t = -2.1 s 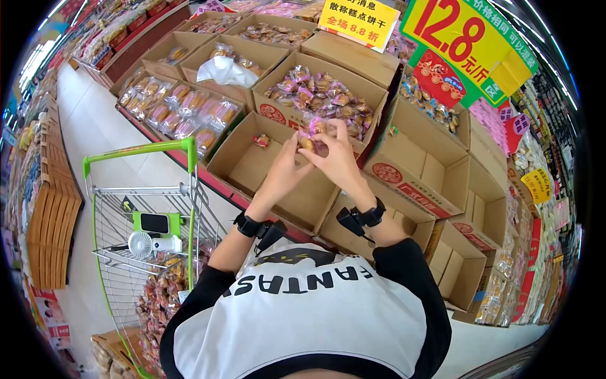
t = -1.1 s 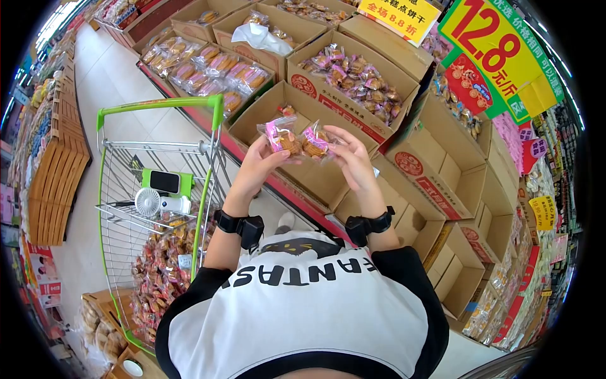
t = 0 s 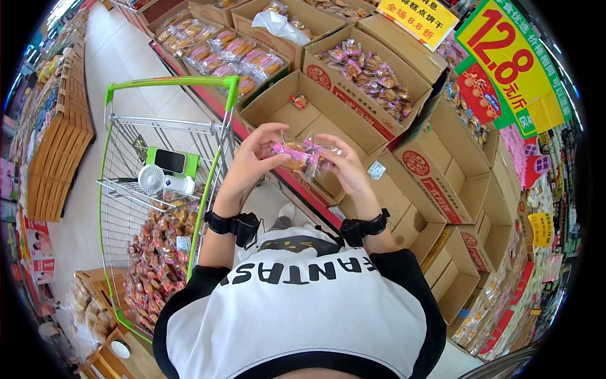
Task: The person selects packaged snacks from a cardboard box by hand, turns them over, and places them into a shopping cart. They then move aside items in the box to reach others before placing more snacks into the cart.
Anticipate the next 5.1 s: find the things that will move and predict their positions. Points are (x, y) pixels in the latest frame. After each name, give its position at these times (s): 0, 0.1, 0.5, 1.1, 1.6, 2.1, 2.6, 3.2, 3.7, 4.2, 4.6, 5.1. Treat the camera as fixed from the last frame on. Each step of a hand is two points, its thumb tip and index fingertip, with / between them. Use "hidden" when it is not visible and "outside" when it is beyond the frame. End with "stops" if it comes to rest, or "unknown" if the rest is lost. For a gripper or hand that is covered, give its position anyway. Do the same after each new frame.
pink-striped wrapped pastry: (292, 155) (295, 159) (284, 163) (249, 185) (211, 222) (187, 249) (162, 246) hidden hidden hidden hidden hidden
pink-striped wrapped pastry: (320, 156) (318, 159) (304, 165) (265, 177) (222, 209) (195, 237) (163, 239) hidden hidden hidden hidden hidden
left hand: (289, 156)/(286, 124) (292, 159)/(291, 130) (280, 163)/(277, 139) (247, 188)/(234, 170) (212, 230)/(200, 209) (176, 245)/(179, 240) (149, 251)/(159, 243) (131, 223)/(133, 214) unknown
right hand: (323, 148)/(319, 134) (321, 149)/(314, 137) (313, 149)/(300, 142) (261, 194)/(253, 164) (225, 228)/(208, 200) (194, 242)/(191, 231) (171, 240)/(165, 218) (236, 188)/(228, 188) (309, 140)/(300, 137) (353, 152)/(345, 147) (381, 160)/(374, 154) (467, 138)/(466, 127)

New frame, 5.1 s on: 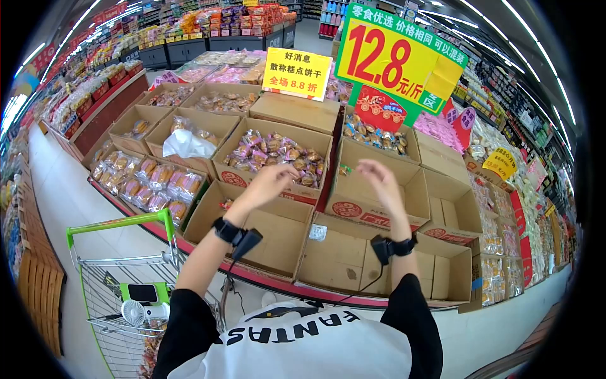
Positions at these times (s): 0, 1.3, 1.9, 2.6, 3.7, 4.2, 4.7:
left hand: (290, 175)/(296, 173) (286, 177)/(282, 175) (286, 179)/(278, 175) (283, 184)/(280, 181) (284, 180)/(287, 179) (283, 174)/(290, 168) (287, 178)/(287, 172)
right hand: (365, 170)/(360, 161) (285, 179)/(288, 179) (288, 178)/(292, 180) (287, 179)/(292, 181) (291, 178)/(292, 178) (294, 166)/(295, 169) (292, 163)/(294, 166)

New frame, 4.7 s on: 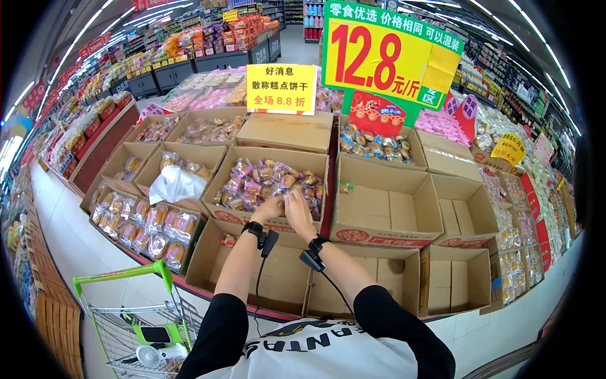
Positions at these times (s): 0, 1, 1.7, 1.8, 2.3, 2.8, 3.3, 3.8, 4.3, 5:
pink-striped wrapped pastry: hidden hidden (239, 214) (234, 226) (201, 270) (197, 299) (192, 339) (185, 354) (177, 361) (182, 362)
pink-striped wrapped pastry: hidden (286, 187) (288, 186) (287, 188) (268, 223) (238, 262) (219, 305) (202, 330) (187, 342) (167, 350)
left hand: (284, 209)/(284, 201) (281, 195)/(278, 182) (238, 212)/(221, 203) (234, 225)/(216, 216) (213, 277)/(180, 260) (203, 310)/(182, 298) (196, 339)/(191, 345) (189, 356)/(185, 360) (180, 366)/(173, 365) (189, 365)/(167, 360)
right hand: (286, 195)/(288, 197) (289, 198)/(293, 178) (285, 194)/(292, 183) (285, 193)/(291, 181) (264, 228)/(270, 220) (242, 274)/(241, 255) (228, 302)/(216, 294) (213, 318)/(194, 326) (199, 336)/(180, 337) (191, 357)/(169, 337)

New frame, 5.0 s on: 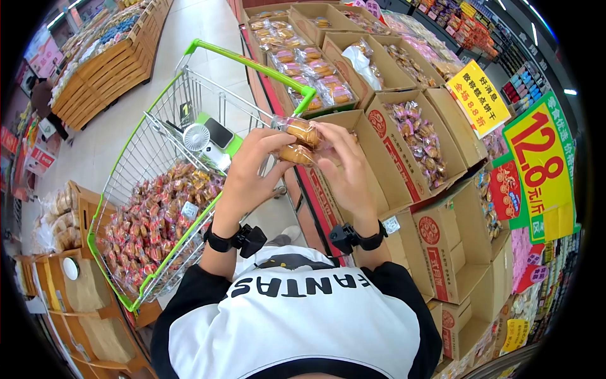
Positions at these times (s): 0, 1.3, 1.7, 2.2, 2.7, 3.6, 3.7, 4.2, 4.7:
pink-striped wrapped pastry: (294, 153) (172, 188) hidden hidden hidden hidden hidden hidden hidden
left hand: (287, 163)/(291, 136) (180, 194)/(168, 179) (151, 154)/(113, 117) unknown
right hand: (314, 158)/(320, 125) (224, 210)/(216, 191) (296, 128)/(291, 107) (496, 146)/(498, 123) (470, 354)/(486, 360) unknown

